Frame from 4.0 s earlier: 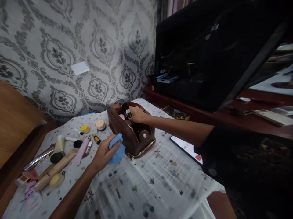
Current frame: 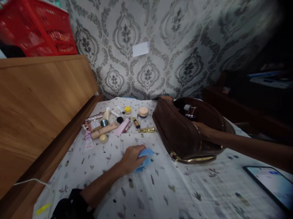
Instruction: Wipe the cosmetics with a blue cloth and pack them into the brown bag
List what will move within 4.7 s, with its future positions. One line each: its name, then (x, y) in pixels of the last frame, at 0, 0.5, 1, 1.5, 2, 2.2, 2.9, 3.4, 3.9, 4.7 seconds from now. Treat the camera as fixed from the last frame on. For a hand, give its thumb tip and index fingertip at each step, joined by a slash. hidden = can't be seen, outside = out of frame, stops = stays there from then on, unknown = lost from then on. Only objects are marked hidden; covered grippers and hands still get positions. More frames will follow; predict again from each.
blue cloth: (145, 158) (108, 128) (93, 127) (95, 120) (141, 164) (142, 169) (144, 156) (138, 154) (143, 157) (143, 161)
gold rectangular compact: (95, 124) hidden hidden hidden (146, 146) (149, 146) (151, 154) (151, 148) (152, 152) (153, 153)
left hand: (145, 156)/(145, 157) (107, 125)/(108, 124) (99, 129)/(98, 121) (104, 120)/(96, 117) (149, 160)/(141, 144) (145, 174)/(140, 152) (140, 150)/(148, 146) (137, 146)/(141, 140) (137, 156)/(144, 151) (138, 156)/(144, 152)

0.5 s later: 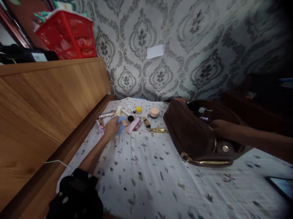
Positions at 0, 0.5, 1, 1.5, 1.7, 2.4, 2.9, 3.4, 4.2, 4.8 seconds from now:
blue cloth: (120, 125) (106, 123) (110, 117) (152, 160) (153, 165) (156, 152) (150, 150) (153, 154) (154, 158) (154, 161)
gold rectangular compact: hidden hidden hidden (157, 144) (160, 145) (161, 152) (162, 147) (163, 151) (164, 152) (167, 154)
left hand: (120, 122)/(120, 121) (111, 125)/(111, 118) (118, 117)/(110, 113) (160, 156)/(152, 141) (156, 169)/(151, 149) (151, 147)/(160, 144) (149, 143)/(152, 137) (147, 152)/(154, 149) (149, 153)/(155, 149) (155, 161)/(154, 158)

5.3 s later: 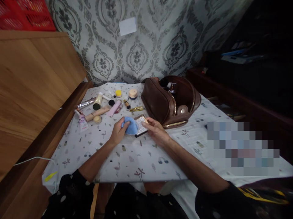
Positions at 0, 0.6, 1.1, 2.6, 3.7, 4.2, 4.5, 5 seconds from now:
blue cloth: (130, 125) (134, 123) (130, 122) (134, 121) (156, 94) (177, 80) (174, 92) (170, 93)
gold rectangular compact: (140, 125) (142, 122) (138, 125) (144, 120) (184, 88) (199, 73) (195, 81) (182, 94)
left hand: (129, 121)/(128, 125) (136, 127)/(133, 122) (133, 125)/(133, 118) (133, 126)/(136, 118) (161, 91)/(156, 90) (178, 80)/(179, 80) (173, 90)/(177, 90) (167, 93)/(173, 93)
right hand: (141, 123)/(141, 122) (142, 122)/(142, 116) (139, 125)/(140, 120) (147, 118)/(142, 117) (188, 96)/(190, 82) (206, 79)/(205, 64) (203, 84)/(203, 69) (189, 97)/(185, 92)

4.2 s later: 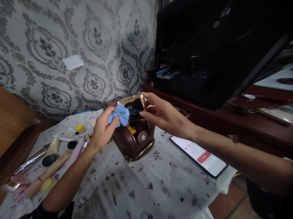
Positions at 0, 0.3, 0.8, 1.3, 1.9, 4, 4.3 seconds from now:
blue cloth: (119, 115) (123, 125) (119, 128) (118, 129) (117, 130) (116, 131) (116, 132)
gold rectangular compact: (133, 108) (135, 112) (134, 121) (134, 120) (133, 122) hidden hidden
left hand: (120, 115)/(122, 114) (121, 123)/(126, 122) (117, 129)/(122, 126) (116, 129)/(123, 125) (114, 132)/(120, 128) (114, 134)/(118, 130) (113, 135)/(117, 131)
right hand: (139, 113)/(135, 98) (142, 114)/(137, 99) (140, 123)/(136, 118) (137, 122)/(139, 125) (141, 123)/(142, 128) (139, 126)/(139, 127) (139, 125)/(138, 126)

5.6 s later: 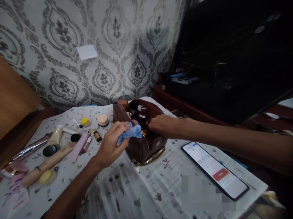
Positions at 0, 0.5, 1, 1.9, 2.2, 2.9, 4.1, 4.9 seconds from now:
blue cloth: (130, 133) (131, 133) (131, 133) (81, 152) (80, 150) (89, 168) (72, 178) (73, 182)
long pale pink tube: (79, 146) (79, 146) (79, 146) (82, 141) (82, 140) (80, 158) (99, 168) (99, 167)
left hand: (126, 136)/(133, 132) (127, 137)/(133, 133) (126, 137)/(134, 131) (76, 157)/(78, 149) (79, 156)/(77, 148) (85, 175)/(85, 169) (75, 178)/(85, 159) (77, 171)/(84, 164)

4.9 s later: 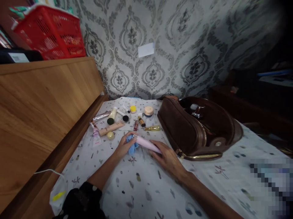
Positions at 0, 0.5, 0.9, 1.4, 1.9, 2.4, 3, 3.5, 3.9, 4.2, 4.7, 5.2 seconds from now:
blue cloth: (132, 144) (131, 145) (115, 114) (113, 115) (111, 116) (142, 149) (147, 144) (138, 141) (136, 141) (139, 145) (138, 146) (136, 149)
long pale pink tube: (147, 144) (145, 143) (138, 134) (139, 137) (141, 136) (142, 132) hidden hidden hidden hidden hidden hidden
cream tube with white cap: (113, 114) (113, 114) (113, 113) (114, 112) (115, 111) (154, 143) (151, 151) (149, 149) (151, 145) (153, 146) (153, 145) (156, 160)
left hand: (138, 138)/(137, 137) (136, 137)/(137, 136) (118, 114)/(117, 113) (115, 116)/(112, 113) (119, 113)/(111, 113) (151, 146)/(147, 144) (155, 139)/(153, 144) (144, 134)/(146, 140) (143, 134)/(145, 133) (148, 144)/(149, 134) (146, 141)/(147, 131) (146, 144)/(148, 139)
right hand: (151, 151)/(148, 142) (151, 147)/(147, 143) (143, 139)/(142, 134) (147, 144)/(143, 138) (149, 149)/(144, 143) (156, 144)/(149, 137) (147, 156)/(146, 148) (145, 156)/(145, 144) (150, 152)/(151, 142) (150, 151)/(151, 141) (151, 150)/(151, 143) (152, 147)/(145, 155)

